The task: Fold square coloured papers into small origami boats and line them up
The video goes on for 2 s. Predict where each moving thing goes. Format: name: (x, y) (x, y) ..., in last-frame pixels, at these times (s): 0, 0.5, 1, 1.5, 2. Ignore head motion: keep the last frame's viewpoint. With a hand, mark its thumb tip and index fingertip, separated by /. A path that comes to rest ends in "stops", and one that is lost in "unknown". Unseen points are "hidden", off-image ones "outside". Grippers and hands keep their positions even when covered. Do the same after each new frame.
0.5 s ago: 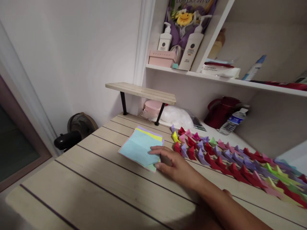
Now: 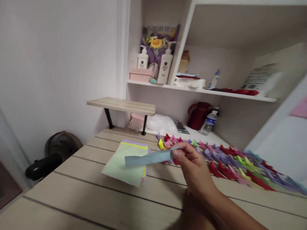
light blue square paper: (150, 158) (263, 209) (255, 220) outside outside
right hand: (173, 152)/(172, 152) (298, 195)/(293, 197) outside/(275, 229) outside outside

